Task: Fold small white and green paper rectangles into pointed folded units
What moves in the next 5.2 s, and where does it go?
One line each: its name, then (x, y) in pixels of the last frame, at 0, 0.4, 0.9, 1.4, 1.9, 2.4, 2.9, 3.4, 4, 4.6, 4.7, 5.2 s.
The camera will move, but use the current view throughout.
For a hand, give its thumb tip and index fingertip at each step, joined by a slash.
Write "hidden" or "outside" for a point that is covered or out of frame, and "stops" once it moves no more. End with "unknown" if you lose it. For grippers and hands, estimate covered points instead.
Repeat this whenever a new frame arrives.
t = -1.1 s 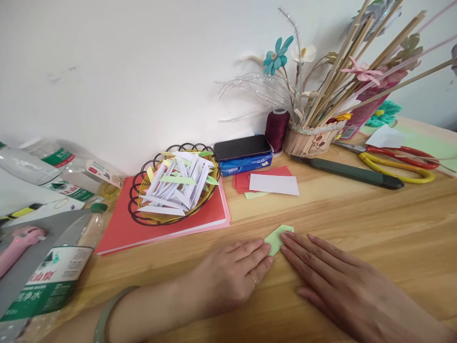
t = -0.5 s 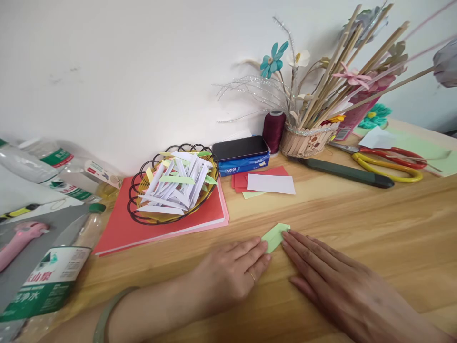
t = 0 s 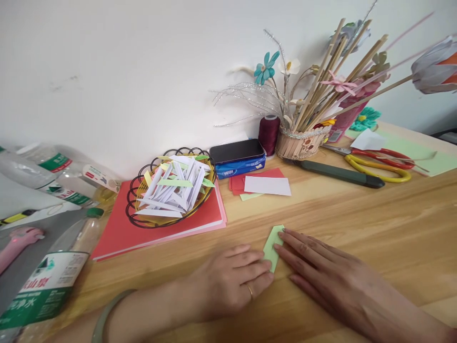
small light green folded paper: (272, 250) (272, 254) (273, 254) (272, 251) (275, 238) (268, 248) (258, 246) (259, 241) (258, 241) (259, 241) (260, 240) (266, 235)
left hand: (262, 280)/(273, 273) (257, 266)/(270, 252) (257, 269)/(270, 253) (260, 279)/(277, 264) (263, 288)/(274, 270) (260, 285)/(267, 269) (250, 264)/(250, 263) (249, 243)/(248, 250) (246, 239)/(240, 246) (242, 242)/(255, 238) (239, 241)/(253, 239) (249, 247)/(263, 238)
right hand: (297, 274)/(274, 253) (298, 279)/(274, 252) (299, 280)/(276, 255) (298, 279)/(277, 254) (291, 302)/(269, 252) (289, 262)/(271, 234) (283, 256)/(267, 245) (271, 237)/(274, 244) (266, 230)/(275, 238) (269, 228)/(274, 235) (273, 226)/(276, 235) (280, 222)/(286, 229)

